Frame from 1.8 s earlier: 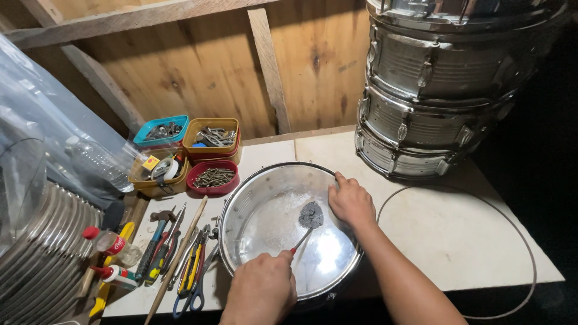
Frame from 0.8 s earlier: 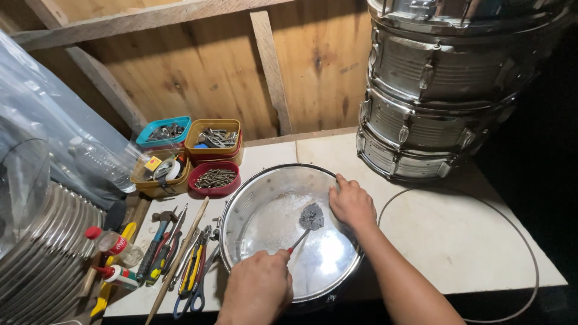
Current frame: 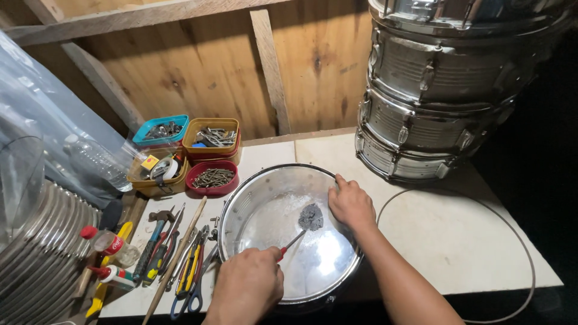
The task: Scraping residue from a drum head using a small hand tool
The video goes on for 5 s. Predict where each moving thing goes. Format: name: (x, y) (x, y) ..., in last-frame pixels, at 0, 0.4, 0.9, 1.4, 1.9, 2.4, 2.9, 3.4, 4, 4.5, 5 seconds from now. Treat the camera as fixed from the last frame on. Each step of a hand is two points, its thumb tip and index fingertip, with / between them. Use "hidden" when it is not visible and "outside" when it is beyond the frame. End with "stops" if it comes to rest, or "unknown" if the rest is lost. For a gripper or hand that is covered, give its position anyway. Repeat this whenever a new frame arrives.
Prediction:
red-handled screwdriver: (285, 248) (286, 248) (279, 246) (281, 246) (279, 243) (272, 243) (272, 239) (271, 243) (274, 238) stops
left hand: (277, 272)/(273, 263) (276, 270)/(281, 256) (268, 266)/(270, 253) (270, 266)/(272, 257) (269, 262)/(271, 250) (259, 260)/(260, 253) (257, 251)/(260, 243) (256, 257)/(257, 250) (262, 253)/(261, 244) (258, 257)/(261, 252) (263, 256)/(263, 250)

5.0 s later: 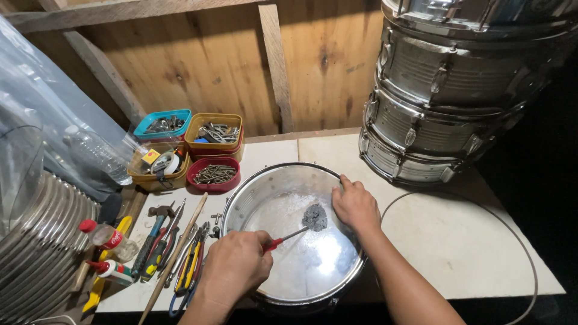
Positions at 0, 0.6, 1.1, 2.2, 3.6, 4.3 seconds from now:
red-handled screwdriver: (281, 240) (280, 243) (283, 242) (284, 248) (291, 250) (289, 250)
left hand: (267, 256)/(266, 250) (266, 256)/(265, 252) (269, 258)/(267, 254) (271, 264)/(270, 259) (281, 266)/(278, 261) (280, 267)/(277, 261)

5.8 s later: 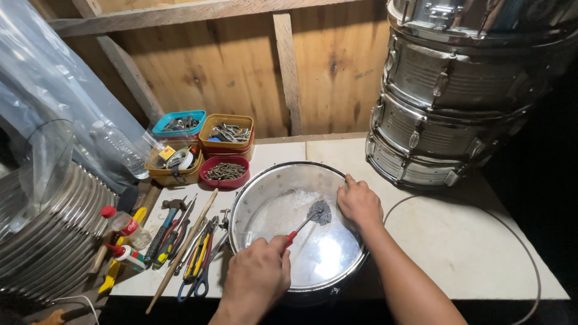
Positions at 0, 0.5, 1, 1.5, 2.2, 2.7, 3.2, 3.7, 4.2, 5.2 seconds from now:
red-handled screwdriver: (294, 233) (303, 241) (302, 245) (303, 239) (298, 238) (300, 237) (295, 238) (296, 236) (288, 236) (278, 232)
left hand: (287, 254)/(282, 247) (297, 252)/(293, 253) (294, 265)/(288, 259) (296, 252)/(292, 250) (289, 250)/(286, 250) (288, 249)/(286, 248) (286, 252)/(283, 249) (287, 249)/(282, 249) (279, 248)/(275, 247) (264, 242)/(262, 240)

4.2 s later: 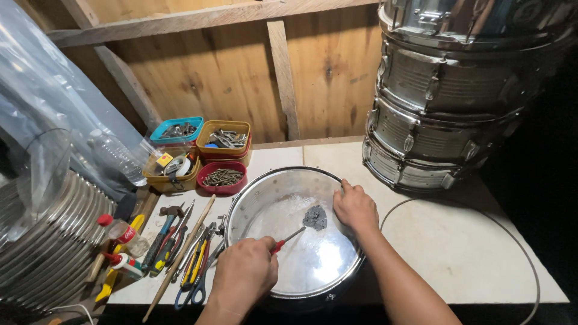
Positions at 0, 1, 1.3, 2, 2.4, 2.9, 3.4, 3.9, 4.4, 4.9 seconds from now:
red-handled screwdriver: (283, 242) (272, 238) (272, 234) (274, 226) (269, 231) (269, 229) (272, 223) (269, 231) (274, 227) (271, 231)
left hand: (273, 254)/(269, 253) (258, 249)/(256, 246) (260, 245)/(258, 241) (260, 235)/(265, 228) (255, 240)/(257, 233) (253, 234)/(257, 231) (257, 236)/(260, 228) (254, 238)/(258, 235) stops

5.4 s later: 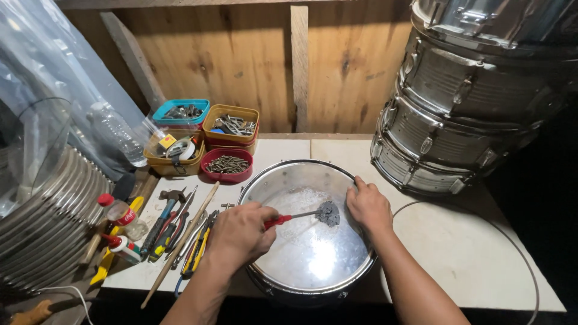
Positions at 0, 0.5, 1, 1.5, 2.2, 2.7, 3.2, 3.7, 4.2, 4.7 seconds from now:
red-handled screwdriver: (289, 218) (288, 224) (284, 215) (251, 230) (233, 222) (243, 262) (289, 294) (286, 242) (291, 235) (291, 231)
left hand: (274, 228)/(277, 215) (272, 234)/(276, 227) (268, 231)/(267, 222) (245, 249)/(239, 245) (233, 241)/(230, 240) (240, 288)/(243, 283) (275, 312)/(275, 300) (276, 264)/(281, 245) (284, 259)/(286, 240) (282, 251)/(283, 238)
right hand: (351, 188)/(357, 177) (350, 188)/(357, 177) (352, 187)/(358, 178) (371, 200)/(372, 190) (354, 273)/(374, 255) (373, 239)/(377, 221) (367, 212)/(365, 192) (340, 173)/(338, 175) (344, 174)/(337, 176) (345, 175)/(339, 173)

